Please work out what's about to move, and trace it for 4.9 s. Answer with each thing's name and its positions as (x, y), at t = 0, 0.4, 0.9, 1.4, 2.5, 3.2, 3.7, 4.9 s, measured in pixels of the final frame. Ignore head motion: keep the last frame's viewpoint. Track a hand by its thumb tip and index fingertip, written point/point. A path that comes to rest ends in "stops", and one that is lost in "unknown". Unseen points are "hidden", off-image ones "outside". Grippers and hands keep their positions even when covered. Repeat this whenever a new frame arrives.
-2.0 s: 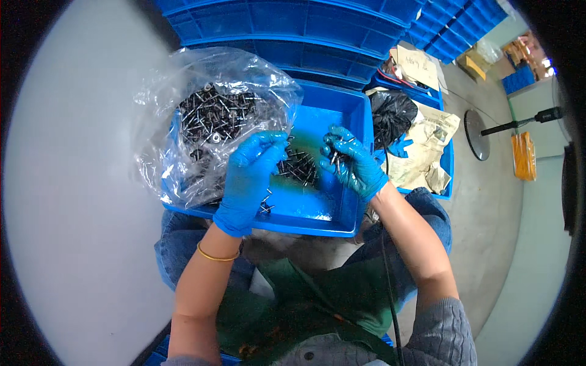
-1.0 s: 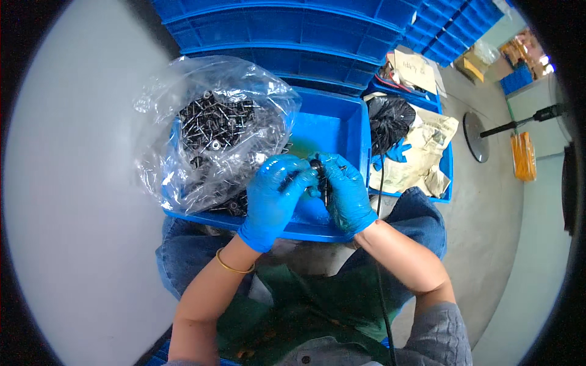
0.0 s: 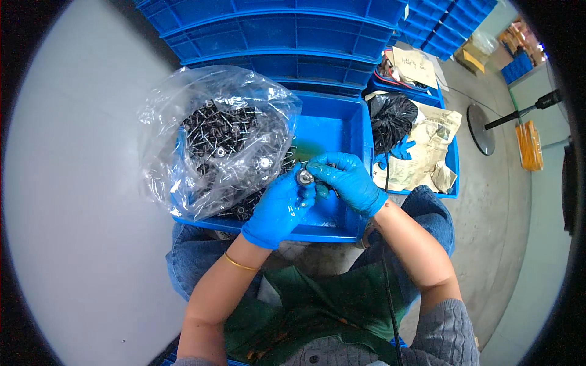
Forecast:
handful of dark metal pin parts: (328, 185) (329, 178) (328, 177) (336, 187) (335, 159) (318, 164) (319, 171) (336, 172)
left hand: (301, 170)/(309, 175) (298, 165)/(310, 169) (294, 171)/(309, 164) (306, 173)/(314, 175) (234, 144)/(246, 129) (274, 158)/(278, 149) (315, 179)/(314, 157) (295, 165)/(299, 161)
right hand: (313, 170)/(304, 170) (313, 180)/(303, 171) (308, 184)/(302, 167) (321, 171)/(309, 168) (325, 144)/(319, 140) (318, 169)/(312, 161) (322, 179)/(316, 163) (320, 174)/(315, 159)

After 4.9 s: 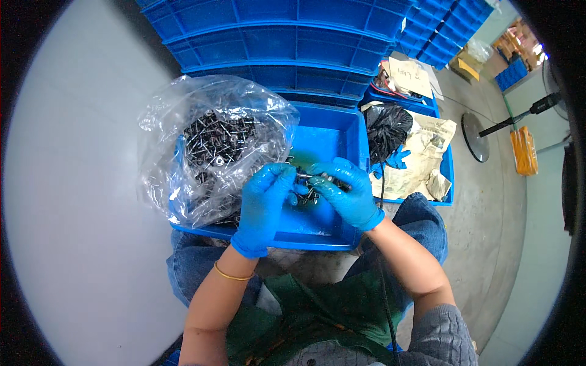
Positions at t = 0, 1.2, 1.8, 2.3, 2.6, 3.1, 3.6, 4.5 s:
handful of dark metal pin parts: (333, 182) (330, 193) (327, 179) (339, 174) (318, 178) (322, 184) (329, 196) (325, 204)
bunch of metal pins with round heads: hidden (307, 187) (302, 182) (290, 186) (259, 182) (274, 184) (293, 185) (290, 190)
left hand: (294, 175)/(298, 171) (298, 175)/(315, 184) (294, 176)/(307, 173) (281, 169)/(295, 179) (250, 162)/(264, 169) (273, 163)/(280, 164) (310, 187)/(311, 170) (308, 193)/(312, 182)
right hand: (318, 184)/(313, 170) (317, 178)/(310, 177) (310, 189)/(305, 173) (329, 153)/(325, 161) (316, 178)/(315, 176) (298, 168)/(297, 164) (326, 169)/(312, 178) (318, 178)/(314, 188)

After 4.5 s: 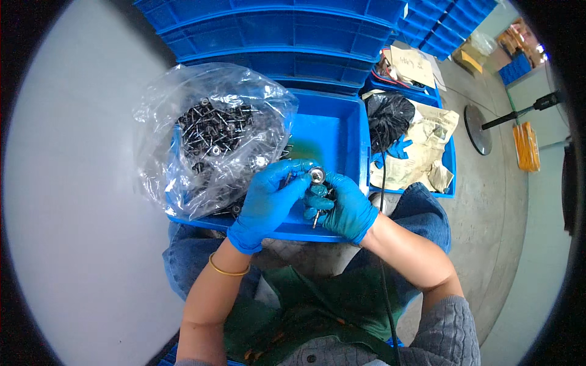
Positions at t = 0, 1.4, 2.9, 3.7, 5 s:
handful of dark metal pin parts: (324, 194) (315, 190) (321, 187) (325, 171) (317, 172)
bunch of metal pins with round heads: (288, 179) hidden (290, 179) (294, 180) (263, 178)
left hand: (307, 183)/(311, 171) (297, 170)/(298, 163) (311, 173)/(309, 158) (300, 188)/(303, 169) (270, 174)/(270, 164)
right hand: (317, 167)/(313, 178) (308, 163)/(305, 180) (321, 158)/(312, 163) (306, 175)/(299, 166) (316, 173)/(315, 169)

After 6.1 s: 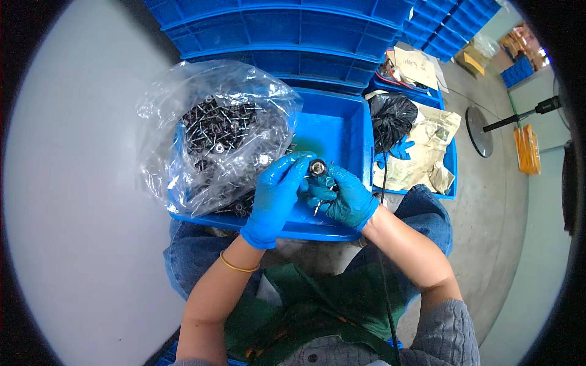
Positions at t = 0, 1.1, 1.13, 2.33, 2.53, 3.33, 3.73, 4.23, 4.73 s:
handful of dark metal pin parts: (324, 186) (334, 172) (334, 171) (317, 173) (320, 175) (337, 186) (330, 191) stops
bunch of metal pins with round heads: hidden (297, 184) (297, 184) (273, 178) (266, 180) (294, 193) (295, 183) stops
left hand: (305, 165)/(311, 158) (305, 194)/(309, 168) (305, 194)/(310, 169) (270, 165)/(278, 167) (257, 161)/(265, 166) (301, 174)/(304, 158) (317, 181)/(318, 162) (315, 179)/(318, 162) (312, 177)/(316, 167)
right hand: (322, 161)/(312, 168) (314, 172)/(308, 167) (315, 172)/(309, 168) (317, 173)/(314, 167) (310, 175)/(313, 173) (330, 164)/(330, 172) (324, 169)/(321, 174) stops

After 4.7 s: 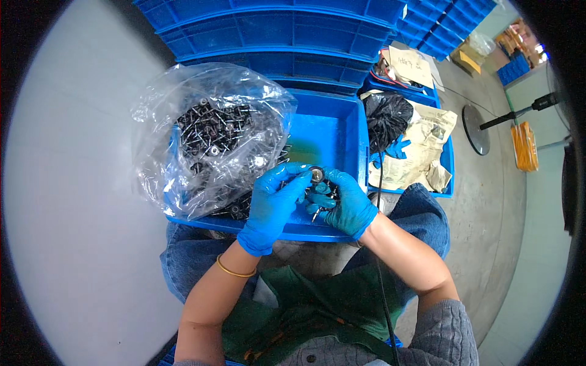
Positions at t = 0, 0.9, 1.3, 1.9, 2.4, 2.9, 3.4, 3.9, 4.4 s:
handful of dark metal pin parts: (325, 192) (318, 182) (332, 181) (305, 185) (298, 188) (308, 189) (325, 190) (328, 194) (327, 174)
bunch of metal pins with round heads: (287, 184) (282, 181) (277, 182) (270, 184) (267, 181) (263, 179) (274, 182) (286, 184) (286, 182)
left hand: (306, 179)/(310, 169) (305, 178)/(305, 164) (295, 172)/(299, 161) (272, 163)/(278, 150) (265, 161)/(273, 150) (263, 158)/(270, 148) (297, 172)/(299, 164) (308, 180)/(306, 165) (294, 176)/(295, 162)
right hand: (321, 168)/(315, 174) (310, 180)/(309, 148) (326, 153)/(315, 147) (306, 186)/(312, 182) (301, 186)/(305, 185) (302, 194)/(304, 192) (317, 162)/(313, 171) (318, 167)/(317, 178) (310, 169)/(310, 166)

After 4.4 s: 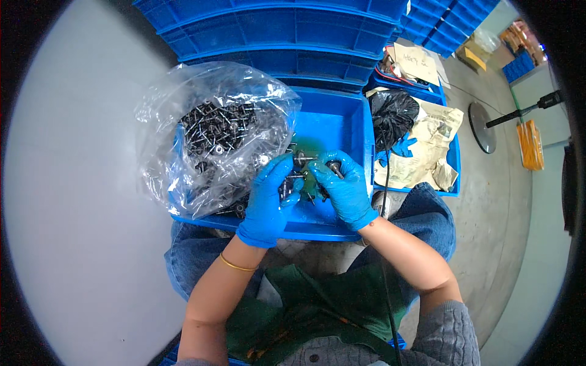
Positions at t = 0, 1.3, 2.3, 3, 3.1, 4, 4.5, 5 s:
handful of dark metal pin parts: (331, 173) (331, 181) (333, 187) (335, 180) (333, 183) (318, 185) (323, 184) (331, 183)
bunch of metal pins with round heads: (290, 181) (293, 188) (298, 188) (279, 178) (279, 178) (285, 177) (283, 178) (298, 187)
left hand: (298, 176)/(299, 161) (292, 171)/(305, 177) (299, 171)/(311, 175) (278, 156)/(291, 155) (277, 154)/(290, 155) (283, 156)/(294, 156) (292, 174)/(293, 154) (304, 167)/(305, 160)
right hand: (314, 168)/(314, 165) (316, 174)/(305, 169) (318, 165)/(314, 165) (321, 164)/(318, 169) (319, 167)/(318, 173) (326, 187)/(325, 185) (307, 194)/(310, 189) (324, 153)/(318, 162)

